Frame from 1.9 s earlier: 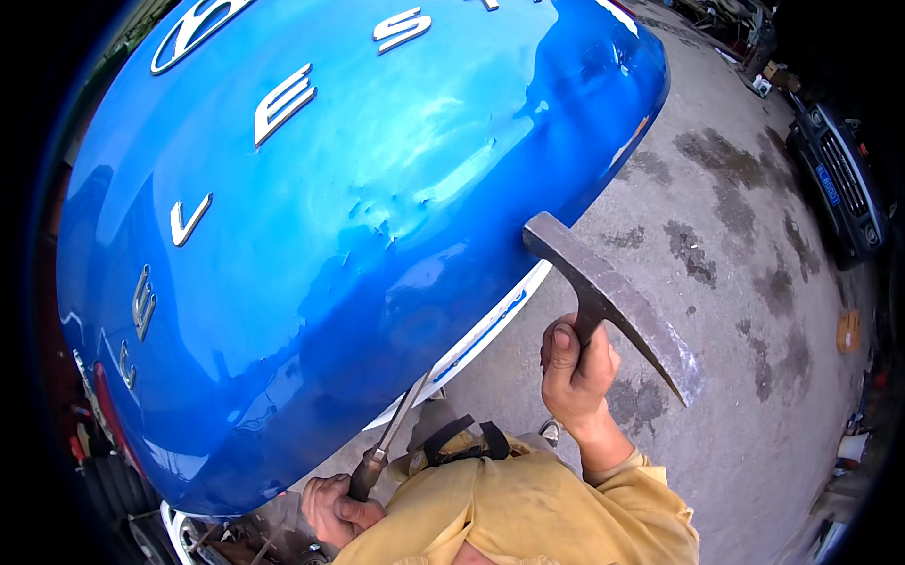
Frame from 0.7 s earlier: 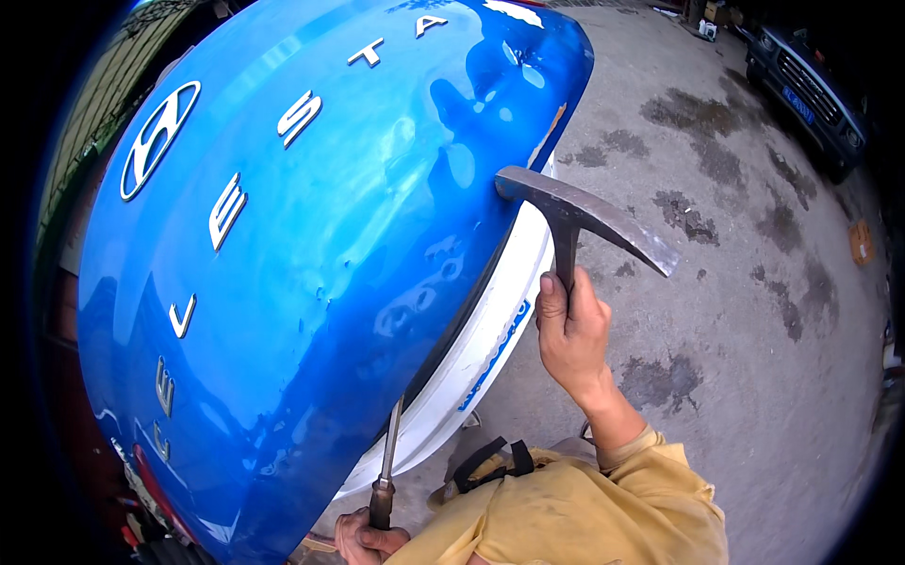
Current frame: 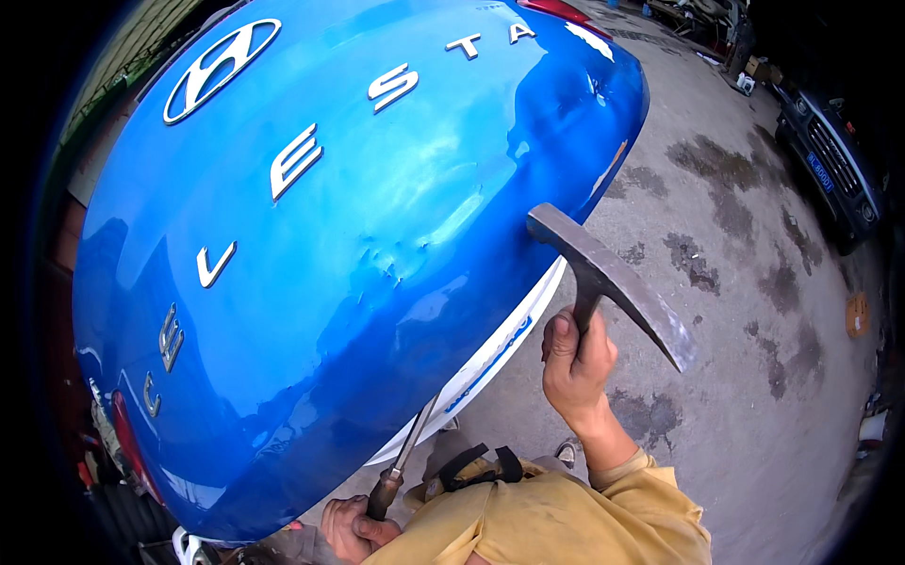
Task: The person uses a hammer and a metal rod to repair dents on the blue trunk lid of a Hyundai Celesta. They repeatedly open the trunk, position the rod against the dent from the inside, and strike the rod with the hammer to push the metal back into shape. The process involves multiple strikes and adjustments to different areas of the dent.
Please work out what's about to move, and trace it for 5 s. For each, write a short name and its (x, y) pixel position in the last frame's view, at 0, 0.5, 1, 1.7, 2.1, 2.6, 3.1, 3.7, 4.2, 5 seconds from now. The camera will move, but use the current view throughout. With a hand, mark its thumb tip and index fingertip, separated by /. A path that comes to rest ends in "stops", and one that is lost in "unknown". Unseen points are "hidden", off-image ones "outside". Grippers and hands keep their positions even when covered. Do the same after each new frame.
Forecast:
steel pick hammer: (587, 299) (579, 338) (554, 331) hidden hidden hidden hidden (490, 310) stops
long screwdriver-like metal rod: (406, 449) (421, 452) (421, 451) (355, 472) (358, 484) (340, 503) (359, 495) (444, 431) (449, 443) (502, 401)
blue Hyundai Celesta trunk lid: (325, 240) (320, 247) (318, 256) (341, 197) (336, 214) (329, 216) (336, 217) (280, 256) (256, 295) (238, 270)
left hand: (351, 518)/(358, 506) (366, 513)/(369, 503) (367, 515)/(374, 507) (318, 544)/(325, 523) (325, 547)/(330, 526) (306, 550)/(322, 533) (317, 543)/(332, 525) (404, 526)/(398, 494) (294, 448)/(402, 427) (276, 439)/(389, 421)
right hand: (582, 332)/(574, 330) (600, 325)/(589, 326) (564, 322)/(551, 339) (477, 272)/(481, 279) (489, 262)/(497, 270) (495, 254)/(506, 260) (491, 250)/(502, 250) (422, 451)/(399, 440) (430, 451)/(416, 446) (500, 450)/(490, 452)

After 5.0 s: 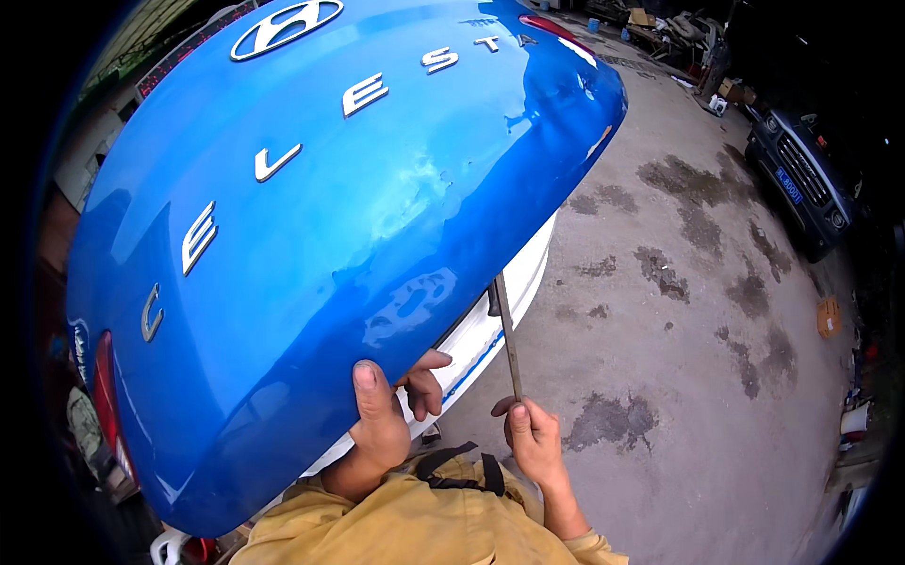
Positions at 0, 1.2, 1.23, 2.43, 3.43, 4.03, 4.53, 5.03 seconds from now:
long screwdriver-like metal rod: (513, 364) (501, 377) (499, 374) (495, 378) (479, 381) (522, 355) (521, 338) (534, 332)
blue Hyundai Celesta trunk lid: (325, 219) (336, 179) (336, 178) (321, 190) (312, 207) (308, 210) (327, 201) (319, 207)
left hand: (349, 366)/(438, 361) (357, 377)/(427, 388) (360, 376)/(428, 388) (362, 360)/(435, 368) (370, 366)/(436, 362) (362, 351)/(427, 351) (348, 350)/(420, 363) (354, 355)/(427, 367)
right hand: (516, 405)/(503, 415) (490, 414)/(492, 415) (489, 412)/(492, 415) (484, 419)/(485, 435) (463, 420)/(456, 432) (524, 403)/(526, 419) (528, 384)/(534, 396) (542, 373)/(547, 384)

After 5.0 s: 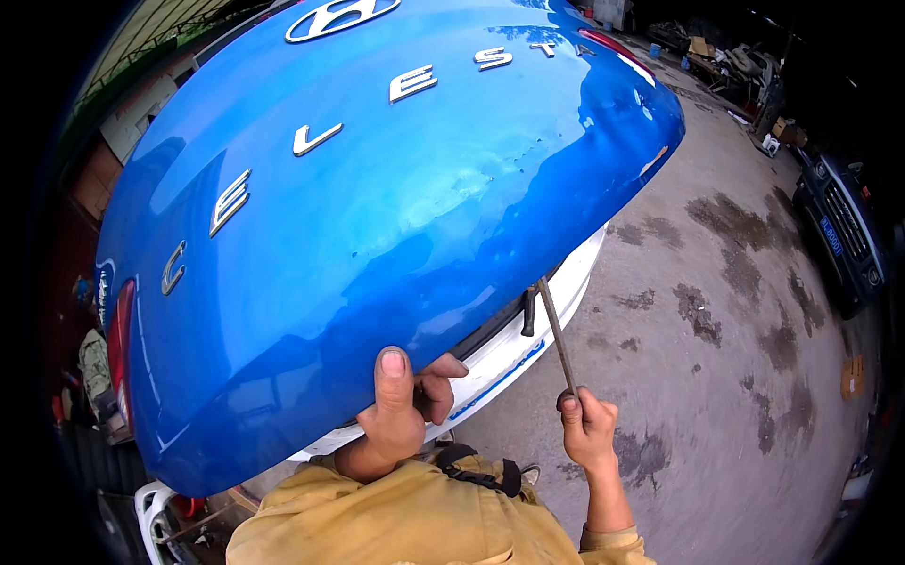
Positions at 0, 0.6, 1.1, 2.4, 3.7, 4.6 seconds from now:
long screwdriver-like metal rod: (563, 353) (575, 339) (565, 340) (544, 390) (499, 405) (495, 405)
blue Hyundai Celesta trunk lid: (365, 198) (365, 182) (359, 185) (384, 271) (400, 288) (400, 287)
left hand: (377, 348)/(449, 371) (392, 339)/(452, 354) (390, 347)/(442, 349) (357, 410)/(415, 437) (413, 441)/(447, 444) (414, 452)/(452, 424)
right hand: (563, 396)/(567, 407) (578, 394)/(587, 407) (570, 384)/(574, 391) (545, 422)/(542, 436) (490, 418)/(473, 429) (481, 424)/(465, 432)

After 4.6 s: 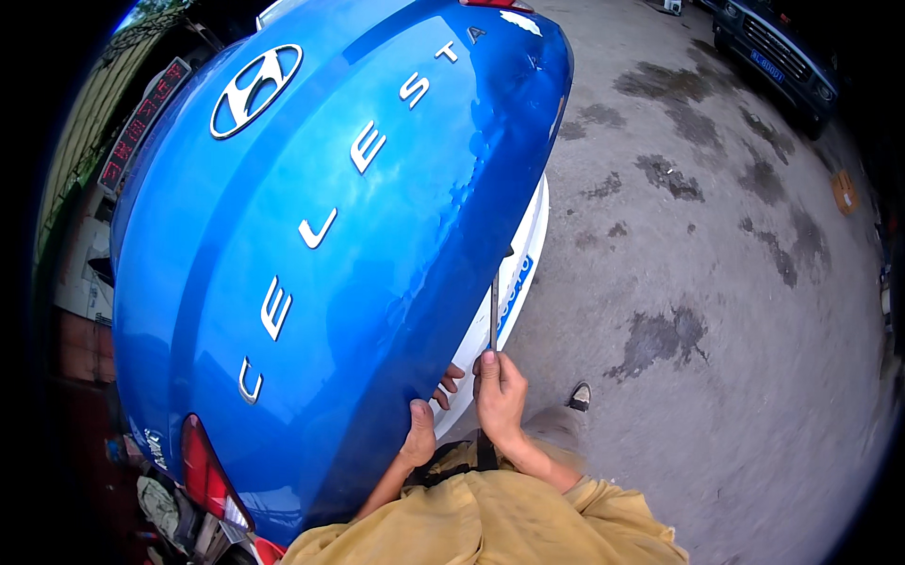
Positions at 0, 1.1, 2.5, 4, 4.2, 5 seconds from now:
long screwdriver-like metal rod: (493, 325) (492, 343) (493, 339) (470, 341) (465, 339) (482, 330)
blue Hyundai Celesta trunk lid: (325, 237) (320, 242) (322, 227) (311, 226) (308, 219) (301, 224)
left hand: (416, 407)/(453, 362) (452, 310)/(490, 269) (459, 311)/(486, 262) (458, 304)/(478, 266) (461, 306)/(482, 275) (472, 295)/(496, 292)
right hand: (488, 351)/(478, 370) (477, 378)/(488, 362) (474, 401)/(481, 412) (446, 412)/(450, 421) (443, 404)/(449, 414) (455, 396)/(463, 406)

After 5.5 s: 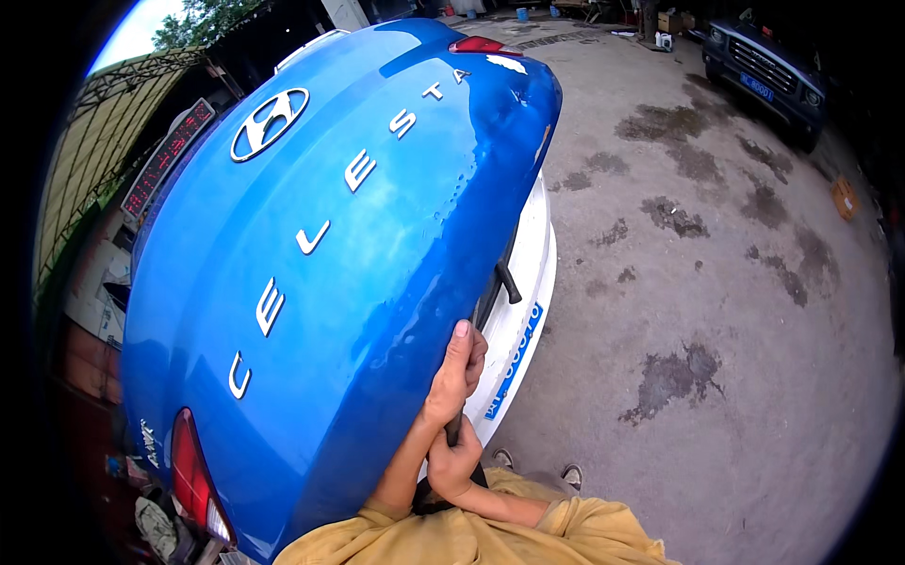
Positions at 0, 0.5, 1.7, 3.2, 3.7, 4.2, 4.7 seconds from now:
steel pick hammer: (505, 275) (505, 275) (505, 275) hidden (564, 233) (571, 177) (609, 178)
long screwdriver-like metal rod: (460, 388) (463, 361) (457, 361) (458, 451) (461, 433) (447, 429) (441, 448)
blue Hyundai Celesta trunk lid: (328, 247) (326, 246) (339, 249) (342, 248) (344, 256) (339, 250) (334, 256)
left hand: (459, 319)/(475, 361) (447, 315)/(475, 333) (455, 462)/(436, 431) (424, 472)/(435, 480) (421, 476)/(431, 485) (420, 473)/(422, 483) (422, 475)/(415, 483)
right hand: (433, 423)/(437, 422) (437, 426)/(446, 431) (442, 452)/(438, 430) (496, 283)/(511, 276) (555, 248)/(554, 261) (569, 202)/(562, 222) (588, 195)/(562, 210)

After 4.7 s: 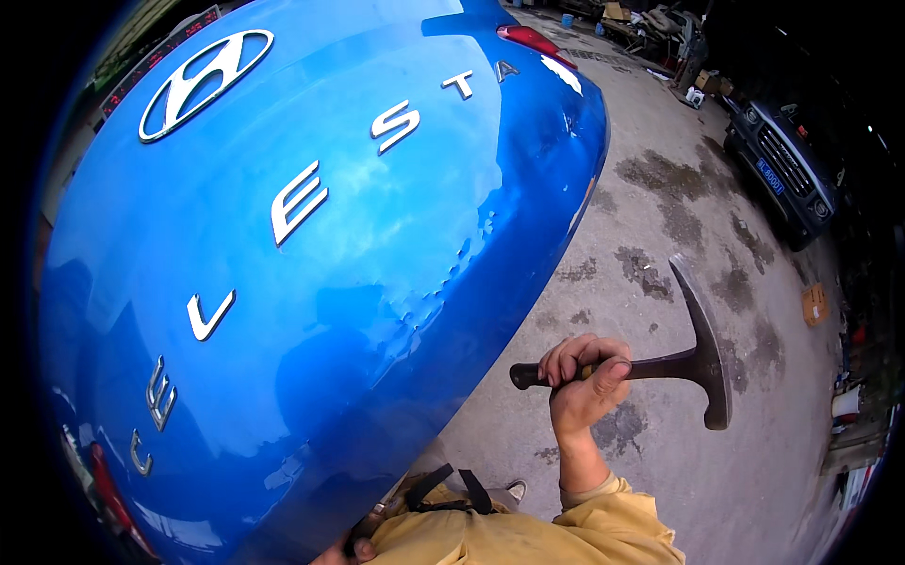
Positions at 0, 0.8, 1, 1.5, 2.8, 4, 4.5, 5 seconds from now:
steel pick hammer: (653, 367) (699, 283) (665, 235) (606, 238) (611, 181) (643, 281) (573, 427) (521, 414)
long screwdriver-like metal rod: (382, 506) (378, 500) (367, 486) (373, 485) (375, 491) (390, 490) (293, 451) hidden
blue Hyundai Celesta trunk lid: (297, 268) (294, 265) (278, 254) (288, 256) (289, 256) (299, 267) (227, 214) hidden
left hand: (363, 531)/(353, 532) (357, 535)/(341, 526) (350, 535)/(333, 524) (347, 534)/(330, 520) (345, 536)/(331, 525) (364, 542)/(347, 534) (282, 546)/(276, 537) unknown
right hand: (620, 365)/(581, 351) (657, 291)/(623, 303) (644, 272)/(617, 286) (623, 253)/(601, 274) (594, 201)/(591, 240) (626, 286)/(597, 300) (552, 408)/(542, 427) (501, 401)/(498, 416)

